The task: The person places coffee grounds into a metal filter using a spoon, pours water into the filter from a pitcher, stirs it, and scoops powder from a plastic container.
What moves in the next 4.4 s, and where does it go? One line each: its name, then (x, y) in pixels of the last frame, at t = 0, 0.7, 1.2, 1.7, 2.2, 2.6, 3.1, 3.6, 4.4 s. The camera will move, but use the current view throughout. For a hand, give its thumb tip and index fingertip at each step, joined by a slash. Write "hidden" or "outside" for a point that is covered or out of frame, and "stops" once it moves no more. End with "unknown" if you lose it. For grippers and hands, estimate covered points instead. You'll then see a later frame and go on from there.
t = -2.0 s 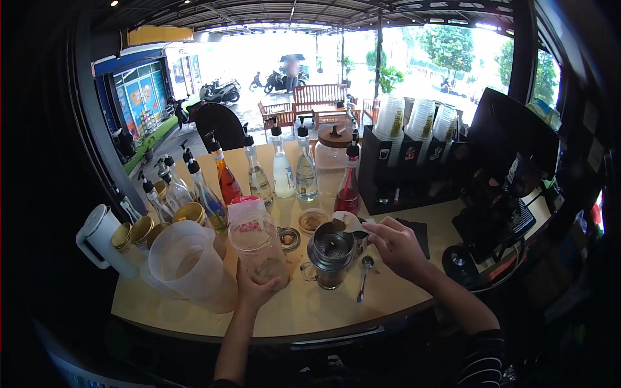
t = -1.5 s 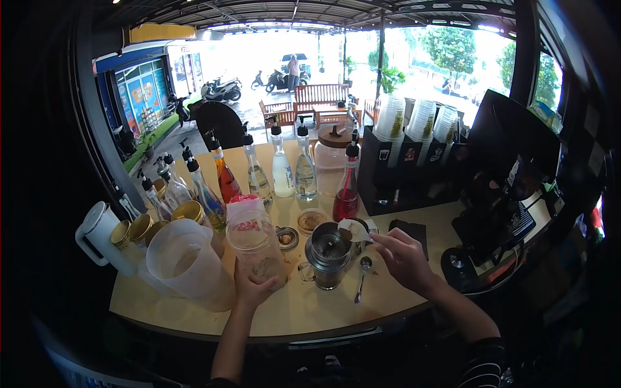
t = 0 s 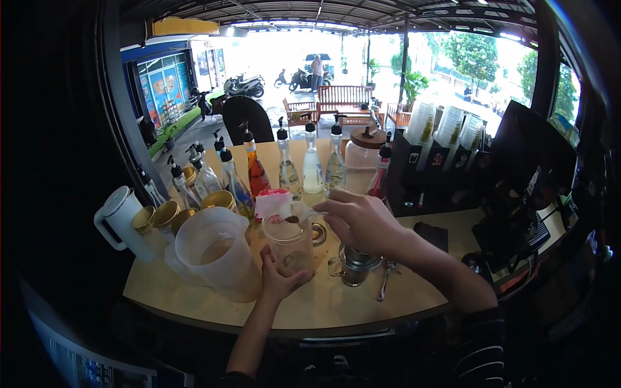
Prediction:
metal coffee filter: (360, 258) (360, 258) (360, 258) (359, 245) stops
small steel pitcher: (395, 236) (395, 236) (387, 237) (411, 239) (420, 219) (403, 216) (400, 216) (399, 216) (401, 212)
left hand: (305, 272)/(272, 245) (306, 270)/(272, 239) (363, 266)/(338, 235) (373, 263)/(347, 230) (375, 264)/(349, 230) stops
right hand: (333, 220)/(321, 209) (386, 207)/(382, 196) (398, 230)/(395, 234) (417, 229)/(418, 230) (414, 203)/(420, 198) (394, 204)/(404, 196) (387, 207)/(397, 200) (388, 207)/(397, 198) (390, 202)/(403, 193)

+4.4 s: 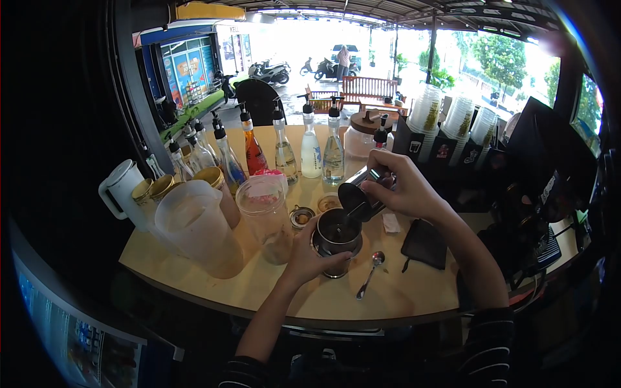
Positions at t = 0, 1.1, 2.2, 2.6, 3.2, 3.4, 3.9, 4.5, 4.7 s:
small steel pitcher: (364, 195) (378, 212) (368, 220) stops
metal spoon: (371, 274) (371, 274) (370, 275) (380, 259) (356, 210) (348, 224) (350, 222) (353, 219) (346, 229)
right hand: (363, 186)/(380, 178) (393, 195)/(399, 199) (378, 287)/(361, 280) (385, 272)/(380, 265) (373, 207)/(369, 206) (353, 228)/(350, 222) (359, 225)/(357, 222) (355, 221)/(351, 220) (355, 227)/(349, 226)

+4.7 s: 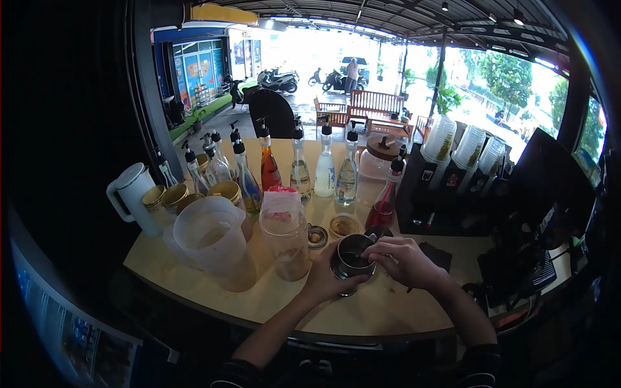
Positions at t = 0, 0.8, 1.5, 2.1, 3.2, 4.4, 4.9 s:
metal coffee filter: (354, 255) (356, 256) (357, 245) (363, 243) (360, 241) (358, 246) (358, 248)
metal spoon: (365, 255) (366, 262) (390, 253) (400, 252) (398, 253) (394, 252) (401, 247)
left hand: (366, 277)/(349, 238) (374, 275)/(344, 239) (369, 267)/(352, 223) (371, 267)/(359, 219) (369, 265)/(355, 221) (368, 272)/(356, 225) (367, 272)/(358, 225)
right hand: (375, 255)/(369, 253) (370, 255)/(367, 252) (387, 247)/(383, 244) (396, 253)/(387, 252) (393, 251)/(387, 249) (386, 247)/(382, 244) (392, 240)/(389, 236)

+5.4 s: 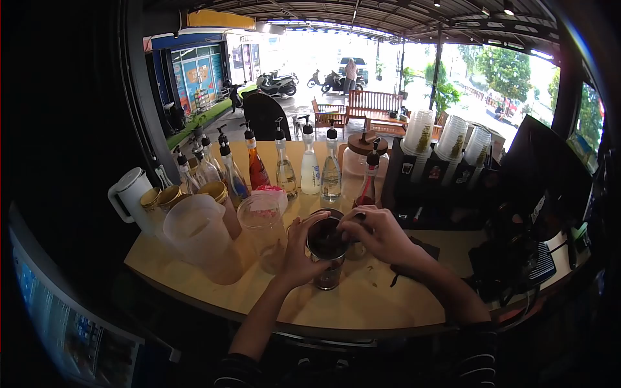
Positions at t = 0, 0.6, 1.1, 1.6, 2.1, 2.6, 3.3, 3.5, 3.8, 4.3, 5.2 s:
metal spoon: (343, 229) (347, 224) (334, 219) (340, 219) (339, 228) (340, 227) (338, 232) (341, 222) (329, 226) (336, 228) (339, 230)
right hand: (347, 220)/(346, 224) (342, 223)/(343, 226) (336, 220)/(340, 225) (338, 215)/(337, 223) (344, 229)/(341, 231) (343, 225)/(342, 233) (337, 235)/(333, 233) (337, 227)/(340, 224) (328, 231)/(328, 227) (337, 230)/(336, 236) (343, 238)/(338, 235)

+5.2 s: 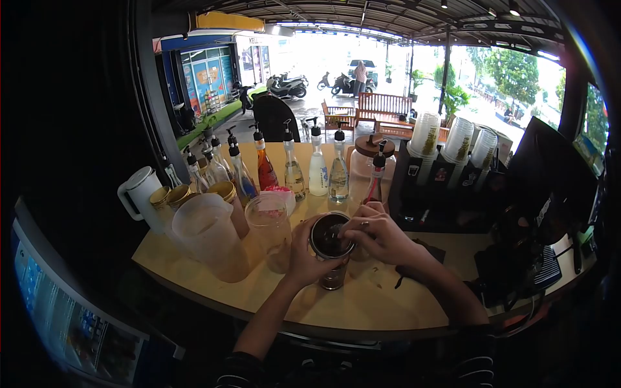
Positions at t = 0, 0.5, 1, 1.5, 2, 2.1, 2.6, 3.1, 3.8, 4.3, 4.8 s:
metal spoon: (343, 230) (346, 228) (333, 228) (339, 226) (341, 233) (345, 231) (340, 231) (348, 235) (346, 243) (354, 232) (355, 229)
right hand: (347, 238)/(342, 234) (346, 231)/(347, 230) (330, 232)/(338, 226) (338, 231)/(343, 237) (345, 235)/(342, 241) (348, 232)/(344, 238) (344, 235)/(342, 233) (350, 239)/(349, 237) (348, 248)/(344, 243) (358, 236)/(356, 239) (354, 226)/(352, 229)

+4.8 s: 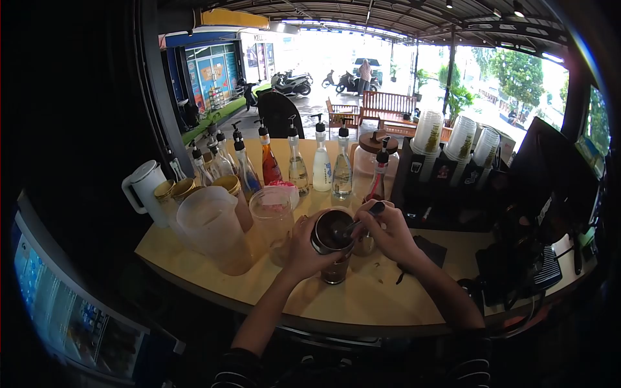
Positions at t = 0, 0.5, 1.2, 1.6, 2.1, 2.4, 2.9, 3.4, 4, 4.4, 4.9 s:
metal coffee filter: (334, 231) (335, 241) stops
small steel pitcher: (365, 243) (365, 243) (365, 243) (367, 235) (385, 213) (373, 203) (344, 195) (329, 193) (334, 194) (339, 202) (352, 214)
metal spoon: (358, 222) (351, 226) (331, 228) (321, 225) (313, 225) (309, 224) (309, 224) (308, 223) (311, 224) (325, 234) (326, 249)
left hand: (343, 253)/(330, 211) (347, 261)/(330, 221) (335, 229)/(335, 222) (322, 225)/(323, 221) (312, 223)/(313, 219) (309, 223)/(310, 218) (311, 221)/(310, 216) (309, 220)/(309, 216) (310, 222)/(309, 216) (319, 232)/(322, 225) (322, 253)/(328, 244)
right hand: (356, 218)/(355, 222) (351, 222)/(355, 225) (370, 216)/(370, 209) (383, 233)/(382, 236) (403, 210)/(407, 213) (390, 200)/(399, 198) (359, 201)/(371, 193) (348, 205)/(361, 194) (355, 211)/(361, 200) (359, 212)/(368, 202) (392, 208)/(403, 211)

